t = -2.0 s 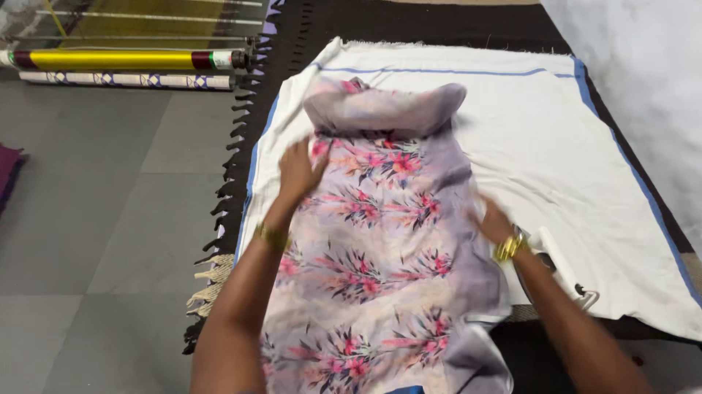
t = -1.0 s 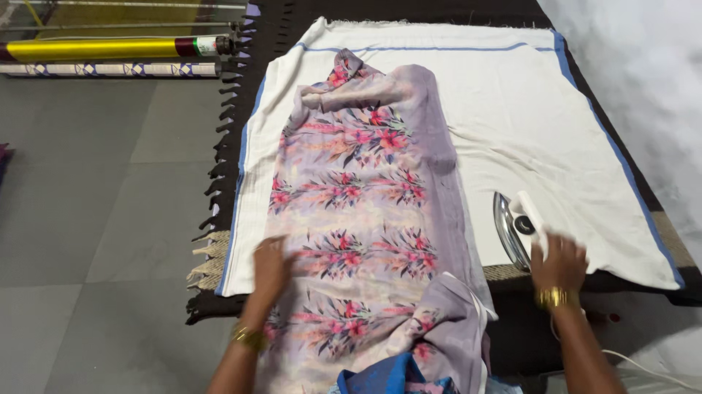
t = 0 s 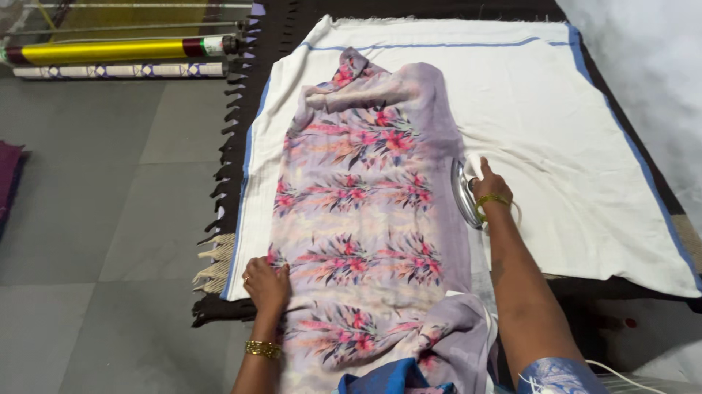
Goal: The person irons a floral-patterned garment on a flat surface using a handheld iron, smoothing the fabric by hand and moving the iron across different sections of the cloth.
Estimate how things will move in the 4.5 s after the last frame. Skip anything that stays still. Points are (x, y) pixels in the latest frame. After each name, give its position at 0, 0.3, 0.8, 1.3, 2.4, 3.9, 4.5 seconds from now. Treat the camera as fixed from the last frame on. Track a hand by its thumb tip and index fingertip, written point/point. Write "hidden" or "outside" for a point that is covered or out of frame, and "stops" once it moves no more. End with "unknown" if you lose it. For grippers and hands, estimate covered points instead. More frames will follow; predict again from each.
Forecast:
white handheld electric iron: (472, 192) (431, 242) (430, 185) (353, 241) (337, 234) (462, 216) (445, 208)
left hand: (283, 266)/(260, 261) (266, 265)/(258, 264) (262, 272)/(260, 265) (268, 271)/(268, 265) (308, 229)/(299, 208) (309, 227)/(293, 205) (309, 226)/(294, 204)
right hand: (473, 180)/(482, 158) (438, 237)/(435, 210) (429, 176)/(436, 155) (361, 240)/(355, 216) (340, 226)/(338, 203) (472, 199)/(476, 185) (453, 203)/(458, 181)

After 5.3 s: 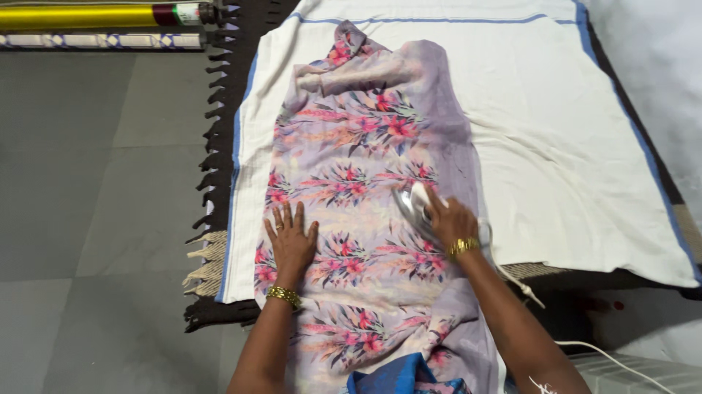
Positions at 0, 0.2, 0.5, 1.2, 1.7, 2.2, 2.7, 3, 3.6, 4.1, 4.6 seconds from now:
white handheld electric iron: (420, 211) (425, 159) (403, 182) (352, 171) (308, 176) (333, 163) (450, 184) (454, 235) (484, 173) (463, 244) (463, 244)
right hand: (430, 209)/(427, 186) (428, 155)/(430, 135) (406, 174)/(405, 155) (356, 168)/(352, 148) (309, 172)/(302, 153) (339, 160)/(333, 136) (456, 174)/(460, 154) (463, 227)/(462, 206) (490, 164)/(495, 143) (476, 188)/(474, 182) (484, 168)/(488, 168)

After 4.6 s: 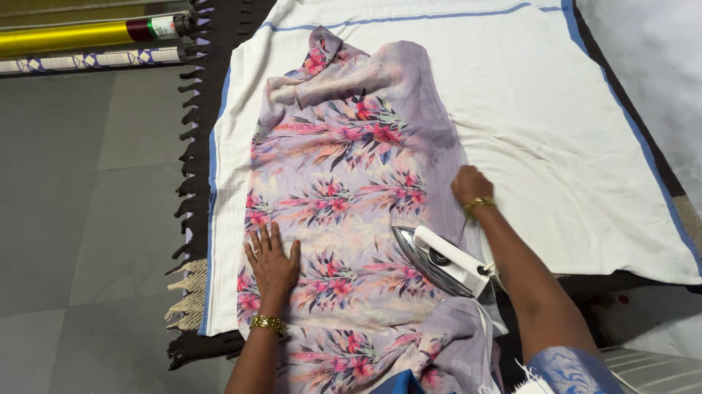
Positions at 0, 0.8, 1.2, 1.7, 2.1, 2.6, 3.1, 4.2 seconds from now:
white handheld electric iron: (441, 260) (426, 232) (443, 177) (371, 255) (368, 188) (300, 244) (344, 190) (455, 199)
left hand: (297, 242)/(271, 221) (297, 244)/(271, 225) (298, 244)/(272, 224) (300, 246)/(274, 227) (290, 244)/(267, 228) (260, 264)/(242, 237) (285, 247)/(272, 230) (300, 253)/(278, 232)
right hand: (459, 177)/(463, 176) (438, 224)/(443, 205) (442, 171)/(456, 150) (381, 260)/(376, 230) (367, 187)/(369, 162) (305, 247)/(295, 221) (343, 188)/(350, 162) (458, 190)/(468, 172)

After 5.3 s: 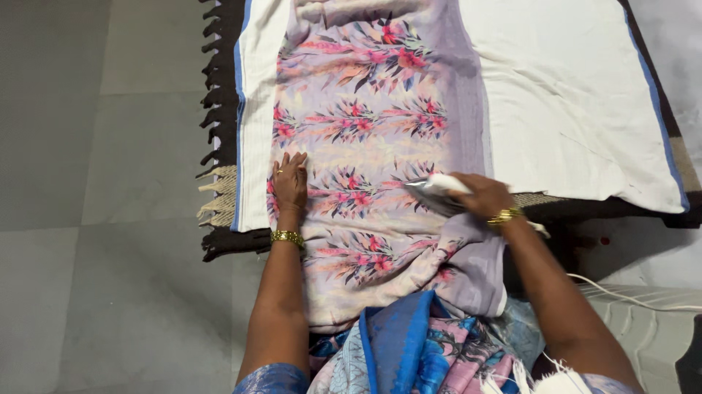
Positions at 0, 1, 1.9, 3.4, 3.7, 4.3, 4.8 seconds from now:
white handheld electric iron: (444, 194) (354, 135) (460, 173) (328, 134) (321, 179) (344, 117) (477, 157)
left hand: (303, 165)/(306, 154) (304, 168)/(301, 153) (307, 165)/(303, 159) (301, 166)/(283, 146) (296, 175)/(266, 153) (308, 166)/(292, 155) (314, 164)/(297, 153)
right hand: (448, 193)/(448, 174) (351, 128)/(362, 110) (464, 168)/(472, 150) (327, 129)/(330, 111) (321, 176)/(316, 157) (344, 111)/(355, 92) (480, 146)/(493, 137)

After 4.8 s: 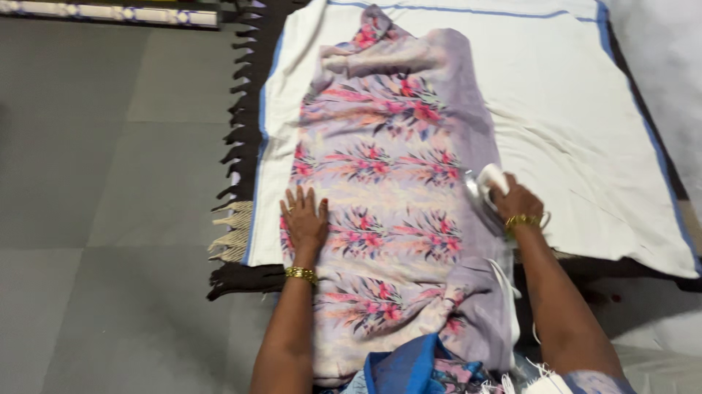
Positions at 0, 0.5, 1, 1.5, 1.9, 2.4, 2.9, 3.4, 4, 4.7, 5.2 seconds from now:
white handheld electric iron: (489, 197) (484, 195) (489, 158) (408, 195) (387, 154) (322, 180) (381, 132) (490, 180) (476, 188) (421, 225) (377, 165)
left hand: (326, 199)/(309, 187) (324, 196)/(307, 181) (325, 197)/(307, 182) (325, 200)/(306, 185) (324, 200)/(305, 188) (320, 200)/(295, 182) (321, 201)/(307, 189) (323, 197)/(306, 185) (329, 210)/(310, 186) (332, 209)/(313, 186) (326, 207)/(307, 188)
right hand: (492, 186)/(506, 178) (489, 187)/(506, 185) (490, 139)/(508, 144) (409, 187)/(426, 180) (382, 142)/(400, 139) (318, 175)/(333, 162) (378, 119)/(397, 116) (493, 164)/(512, 168) (476, 179)/(497, 179) (419, 220)/(436, 208) (372, 155)/(390, 149)

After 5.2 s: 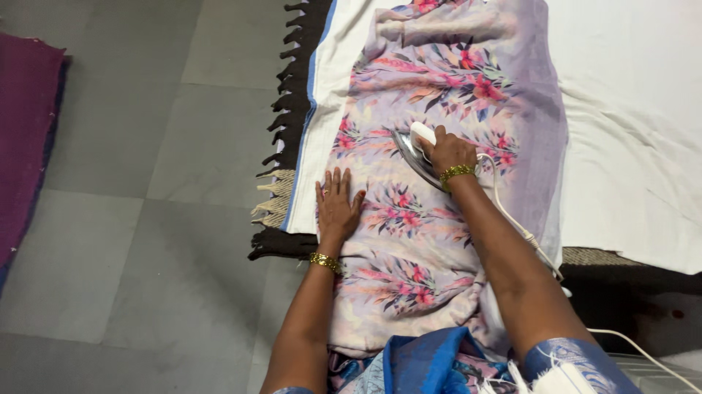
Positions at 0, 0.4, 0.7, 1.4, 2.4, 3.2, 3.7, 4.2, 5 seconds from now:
white handheld electric iron: (422, 154) (378, 224) (372, 165) (370, 169) (518, 234) (519, 212) (361, 214) (497, 225) (378, 207)
left hand: (364, 192)/(346, 169) (340, 194)/(322, 164) (340, 195)/(320, 167) (344, 197)/(328, 168) (348, 183)/(337, 173) (350, 187)/(342, 176) (330, 189)/(334, 173) (346, 186)/(345, 172) (344, 187)/(344, 173)
right hand: (419, 143)/(440, 138) (373, 224)/(394, 211) (367, 158)/(385, 147) (369, 164)/(389, 157) (527, 223)/(546, 228) (523, 198)/(542, 197) (355, 216)/(369, 201) (498, 222)/(517, 218) (373, 204)/(394, 192)

